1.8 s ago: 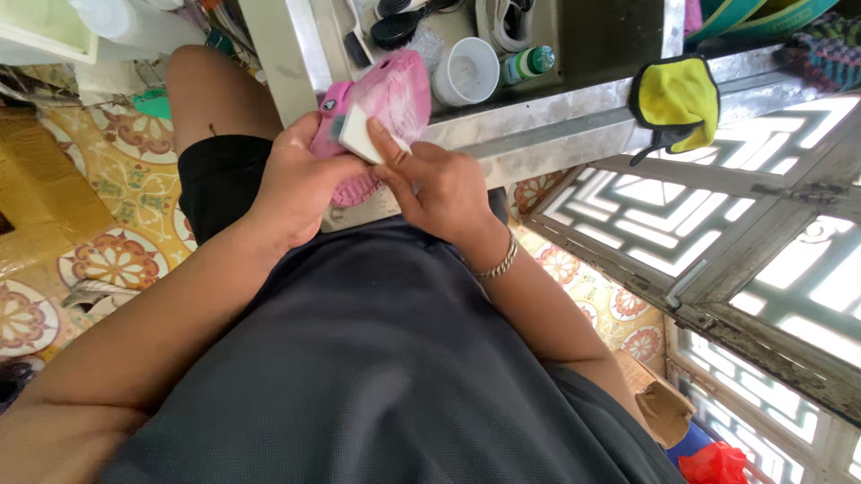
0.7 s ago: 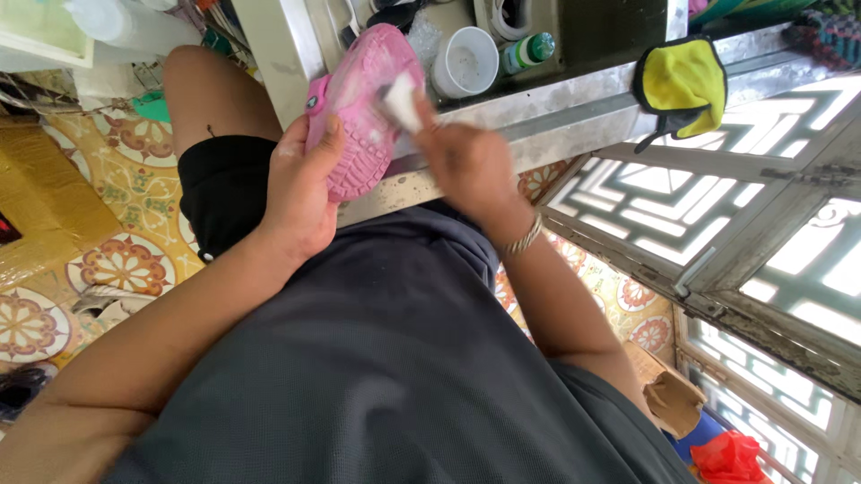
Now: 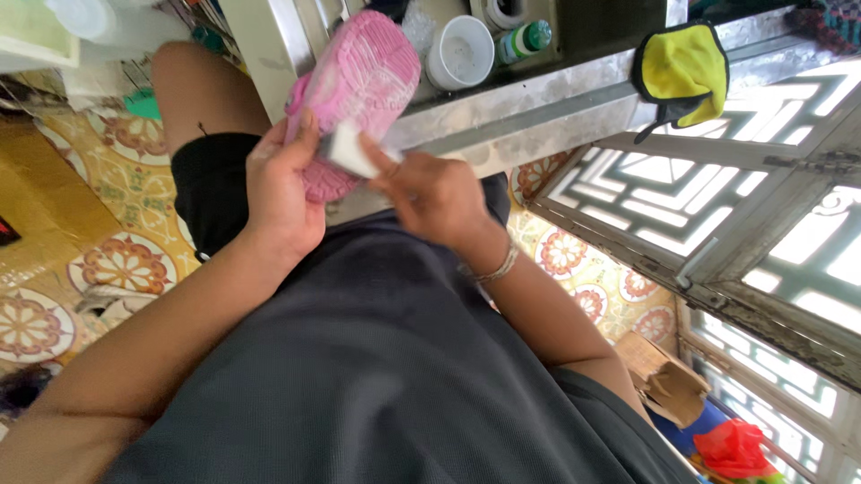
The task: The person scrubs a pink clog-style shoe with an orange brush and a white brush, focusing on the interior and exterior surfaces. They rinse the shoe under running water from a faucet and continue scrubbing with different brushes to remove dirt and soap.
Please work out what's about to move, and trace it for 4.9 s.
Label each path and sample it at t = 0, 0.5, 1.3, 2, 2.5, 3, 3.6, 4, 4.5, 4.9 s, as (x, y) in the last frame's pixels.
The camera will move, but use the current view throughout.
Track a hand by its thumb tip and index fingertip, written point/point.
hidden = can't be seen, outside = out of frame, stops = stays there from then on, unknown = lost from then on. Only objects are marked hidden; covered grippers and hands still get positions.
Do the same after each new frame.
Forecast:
pink clog shoe: (354, 102) (357, 104) (363, 109) (374, 119) (373, 123) (356, 151) (361, 153) (363, 148) (361, 142) (373, 124)
white scrub brush: (351, 151) (378, 120) (421, 98) (403, 111) (421, 95) (377, 111) (391, 91) (388, 95) (395, 104) (374, 127)
left hand: (307, 120)/(326, 103) (291, 112)/(329, 100) (323, 132)/(338, 111) (352, 156)/(349, 115) (352, 159)/(350, 121) (336, 188)/(336, 143) (349, 199)/(340, 150) (349, 195)/(339, 147) (351, 183)/(341, 134) (306, 119)/(346, 124)
right hand: (391, 174)/(381, 133) (396, 161)/(394, 116) (419, 136)/(423, 114) (418, 156)/(412, 131) (429, 133)/(431, 94) (407, 144)/(405, 103) (414, 137)/(413, 89) (422, 132)/(412, 107) (414, 149)/(407, 106) (396, 160)/(391, 124)

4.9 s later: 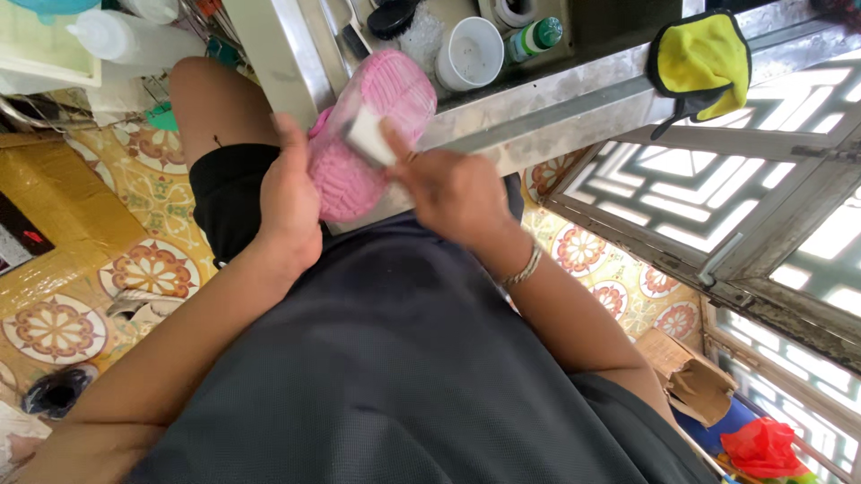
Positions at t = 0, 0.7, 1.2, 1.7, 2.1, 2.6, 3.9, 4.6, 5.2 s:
pink clog shoe: (370, 132) (373, 125) (370, 121) (374, 113) (373, 119) (384, 114) (351, 116) (351, 113) (393, 159)
white scrub brush: (370, 136) (382, 126) (382, 120) (371, 171) (412, 147) (427, 159) (455, 49) (498, 24) (476, 118)
left hand: (303, 130)/(344, 133) (337, 111)/(351, 93) (344, 107)/(356, 94) (337, 101)/(356, 91) (338, 101)/(354, 90) (348, 100)/(372, 89) (312, 141)/(333, 109) (314, 137)/(328, 117) (373, 187)/(371, 156)
right hand: (394, 167)/(387, 131) (404, 165)/(402, 154) (398, 160)/(389, 109) (399, 194)/(385, 148) (415, 185)/(412, 154) (431, 195)/(432, 147) (480, 66)/(488, 58) (498, 53)/(510, 40) (474, 158)/(477, 125)

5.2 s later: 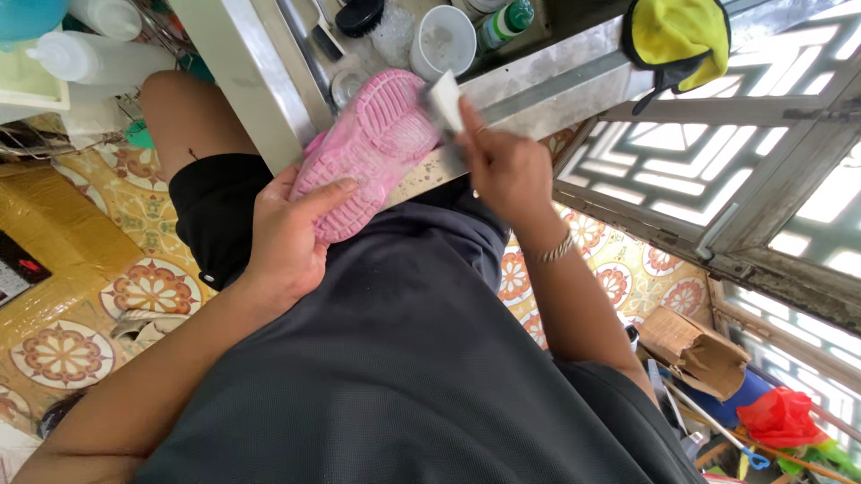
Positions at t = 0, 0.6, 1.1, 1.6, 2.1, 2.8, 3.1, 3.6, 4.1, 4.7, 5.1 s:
pink clog shoe: (363, 153) (364, 150) (365, 150) (360, 149) (372, 152) (365, 156) (368, 154) (378, 149) (375, 143) (352, 98) (353, 111)
white scrub brush: (445, 104) (461, 103) (423, 129) (437, 110) (463, 100) (432, 100) (439, 90) (395, 133) (413, 98) (355, 168) (399, 135)
left hand: (345, 184)/(342, 153) (335, 182)/(335, 148) (338, 187)/(332, 150) (347, 193)/(335, 149) (350, 198)/(338, 157) (360, 203)/(340, 165) (360, 205)/(336, 168) (370, 202)/(343, 161) (375, 191)/(350, 141) (376, 166)/(360, 119) (381, 181)/(368, 151)
right hand: (448, 145)/(447, 111) (455, 151)/(458, 115) (452, 153)/(453, 118) (457, 146)/(460, 116) (458, 144)/(463, 116) (450, 135)/(455, 107) (452, 132)/(457, 92) (444, 155)/(435, 121) (422, 161)/(425, 110) (401, 185)/(395, 142) (419, 171)/(414, 129)

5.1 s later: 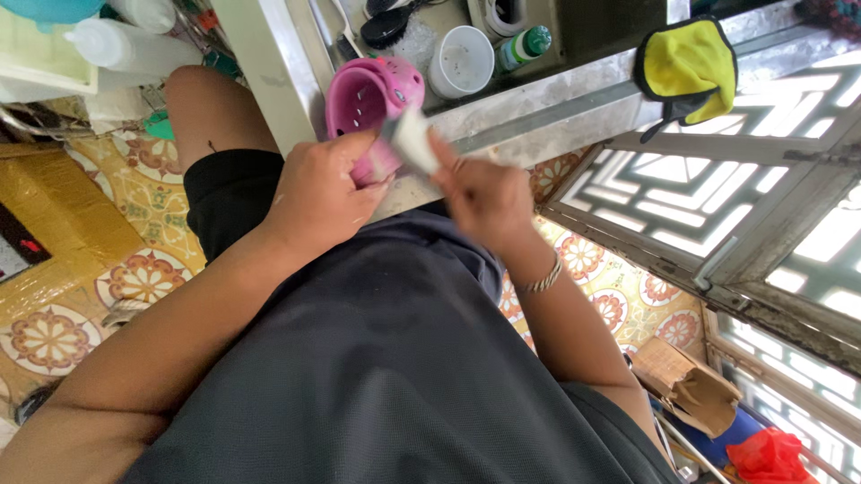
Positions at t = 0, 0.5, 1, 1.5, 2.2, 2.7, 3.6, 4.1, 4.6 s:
pink clog shoe: (373, 113) (375, 103) (368, 113) (376, 109) (435, 116) (441, 148) (417, 109) (382, 121) (385, 134)
white scrub brush: (413, 140) (377, 172) (444, 86) (433, 85) (426, 159) (509, 107) (489, 28) (459, 60) (458, 93)
left hand: (392, 182)/(382, 152) (390, 182)/(383, 147) (394, 158)/(370, 92) (410, 140)/(404, 55) (449, 171)/(425, 45) (466, 166)/(469, 124) (399, 169)/(391, 87) (367, 186)/(320, 89) (367, 192)/(335, 101)
right hand: (429, 175)/(428, 136) (422, 191)/(423, 168) (447, 139)/(455, 90) (436, 144)/(444, 86) (457, 165)/(465, 112) (499, 144)/(506, 96) (515, 55)/(513, 41) (467, 64)/(483, 52) (462, 134)/(465, 97)

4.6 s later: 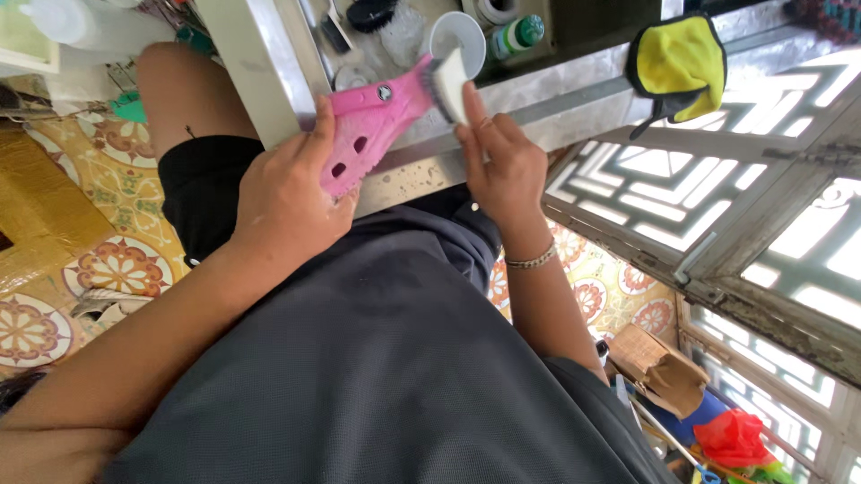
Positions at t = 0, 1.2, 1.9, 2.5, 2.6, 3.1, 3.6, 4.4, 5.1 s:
pink clog shoe: (373, 126) (368, 120) (372, 106) (370, 107) (367, 106) (382, 126) (368, 118) stops
white scrub brush: (449, 87) (425, 89) (356, 187) (377, 168) (396, 142) (413, 131) (406, 157) (377, 178) (409, 144)
left hand: (353, 185)/(321, 89) (351, 188)/(324, 96) (349, 186)/(312, 86) (358, 181)/(309, 88) (355, 180)/(308, 87) (358, 185)/(339, 101) (371, 172)/(353, 112) (381, 175)/(316, 92) (376, 165)/(313, 88)
right hand: (452, 130)/(456, 92) (429, 145)/(430, 116) (391, 198)/(387, 161) (395, 193)/(390, 158) (402, 185)/(399, 148) (416, 179)/(417, 140) (426, 184)/(429, 152) (415, 194)/(418, 160) (414, 187)/(415, 148)

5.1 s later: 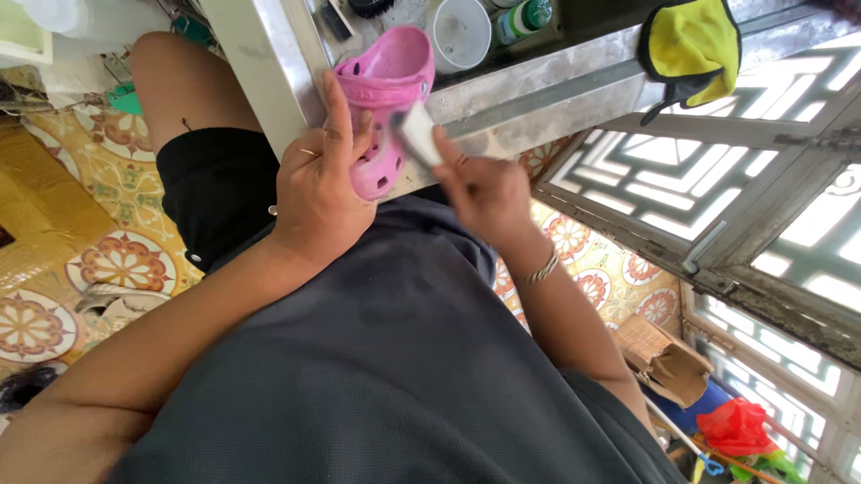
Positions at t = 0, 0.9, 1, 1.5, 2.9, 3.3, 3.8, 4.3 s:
pink clog shoe: (381, 108) (377, 85) (375, 82) (368, 88) (338, 119) (369, 99) (427, 58) (409, 94)
white scrub brush: (418, 134) (373, 173) (378, 166) (380, 164) hidden (518, 2) (424, 110) (494, 65)
left hand: (385, 156)/(322, 76) (367, 169)/(356, 106) (368, 162)/(352, 99) (368, 153)/(344, 96) (379, 155)/(348, 69) (405, 125)/(379, 53) (438, 114)/(442, 15) (443, 116)/(433, 25)
right hand: (423, 178)/(424, 139) (409, 191)/(407, 147) (412, 185)/(410, 142) (416, 185)/(411, 143) (457, 55)/(465, 37) (526, 59)/(538, 0) (461, 134)/(474, 70) (487, 90)/(507, 21)

